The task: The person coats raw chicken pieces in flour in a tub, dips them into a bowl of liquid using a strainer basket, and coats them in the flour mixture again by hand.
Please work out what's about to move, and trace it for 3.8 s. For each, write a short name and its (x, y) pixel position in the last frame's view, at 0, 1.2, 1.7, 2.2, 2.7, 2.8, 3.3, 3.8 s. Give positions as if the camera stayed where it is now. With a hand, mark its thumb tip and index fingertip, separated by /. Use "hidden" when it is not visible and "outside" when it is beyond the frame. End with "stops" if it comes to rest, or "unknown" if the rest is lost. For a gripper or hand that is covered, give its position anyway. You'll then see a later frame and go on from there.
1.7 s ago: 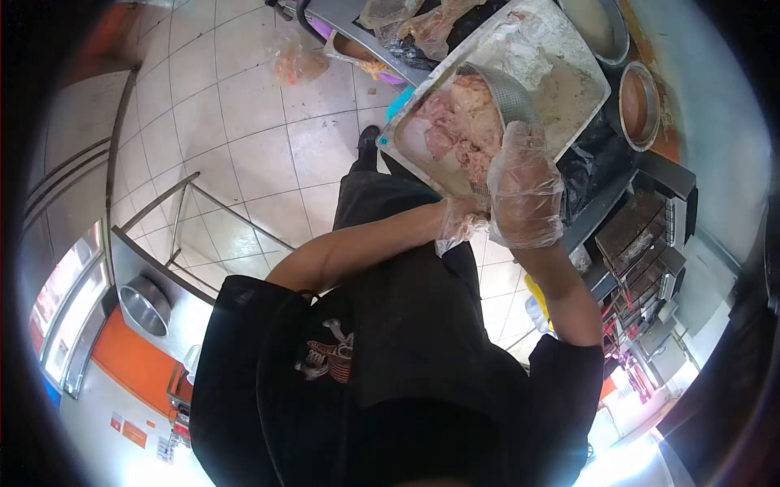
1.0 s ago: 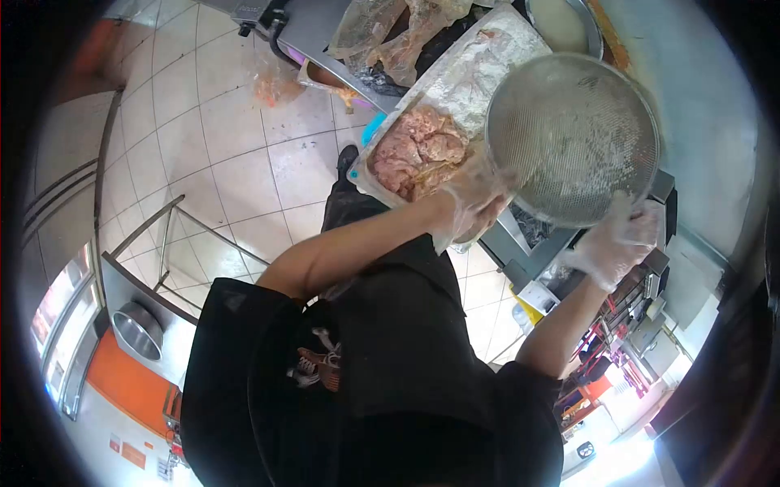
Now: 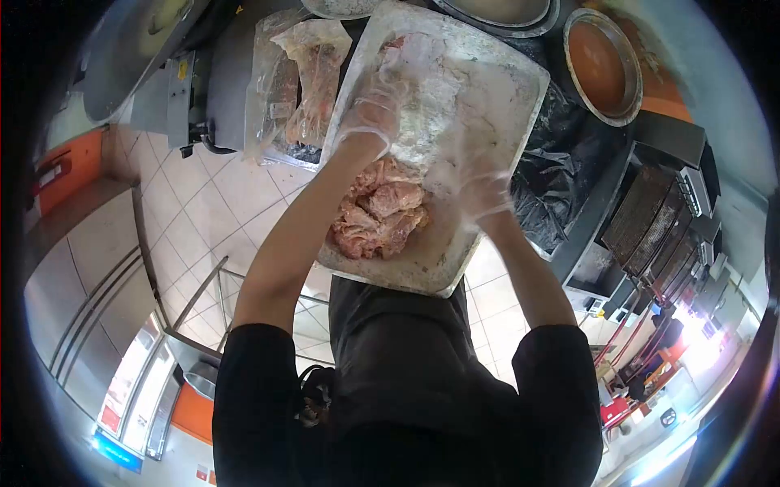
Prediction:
floured chicken piece: hidden (467, 137) (456, 118) (465, 97) (484, 87) (461, 90) (465, 111) (522, 47)
floured chicken piece: hidden hidden (414, 59) (428, 71) (403, 53) (423, 74) (421, 78) (454, 4)
left hand: (387, 106)/(397, 87) (438, 68)/(427, 42) (420, 67)/(405, 59) (438, 68)/(422, 63) (411, 84)/(404, 71) (418, 82)/(415, 66) (424, 88)/(415, 82) (466, 11)/(434, 10)
right hand: (479, 152)/(486, 136) (440, 153)/(451, 124) (465, 99)/(494, 81) (465, 84)/(473, 71) (462, 120)/(461, 88) (468, 117)/(464, 85) (468, 109)/(476, 91) (528, 29)/(527, 19)

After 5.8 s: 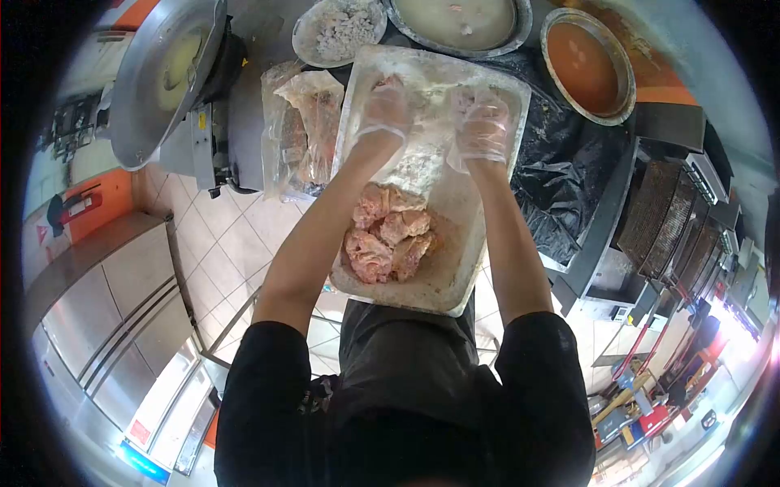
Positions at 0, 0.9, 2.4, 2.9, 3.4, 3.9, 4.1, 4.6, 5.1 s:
round metal mesh strainer basket: (456, 18) (456, 18) (456, 18) (456, 18) (456, 18) outside outside outside outside
floured chicken piece: (470, 100) (490, 16) hidden hidden hidden hidden hidden hidden hidden
floured chicken piece: hidden hidden (400, 103) (454, 120) (434, 3) hidden hidden hidden hidden
left hand: (417, 108)/(415, 109) (432, 41)/(418, 30) (394, 105)/(384, 92) (400, 142)/(383, 124) (401, 180)/(405, 162) (409, 179)/(410, 161) (413, 178)/(412, 159) (415, 181)/(408, 157) (406, 189)/(395, 168)
right hand: (453, 113)/(460, 101) (472, 6)/(482, 8) (427, 120)/(446, 92) (444, 117)/(447, 102) (438, 0)/(454, 1) (387, 21)/(399, 12) (403, 25)/(407, 8) (430, 31)/(444, 27) (454, 23)/(448, 10)

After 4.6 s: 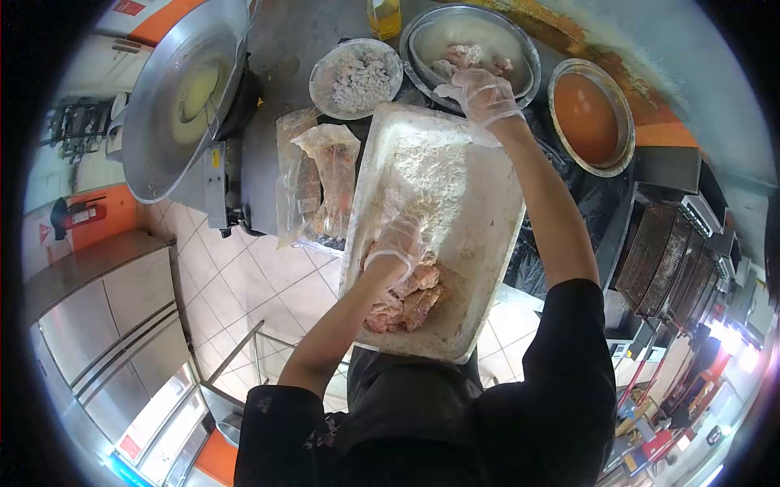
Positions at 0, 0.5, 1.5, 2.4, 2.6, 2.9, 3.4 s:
round metal mesh strainer basket: (470, 55) (461, 61) (462, 62) (401, 71) (416, 60) (403, 50) (400, 58)
left hand: (427, 238)/(420, 214) (418, 246)/(407, 225) (419, 254)/(409, 235) (391, 276)/(386, 258) (386, 277)/(380, 261) (386, 275)/(382, 262) (390, 279)/(386, 265)
right hand: (447, 90)/(460, 86) (468, 79)/(462, 65) (424, 97)/(442, 85) (441, 109)/(449, 75) (435, 103)/(447, 71) (430, 95)/(441, 60) (429, 92)/(441, 70)

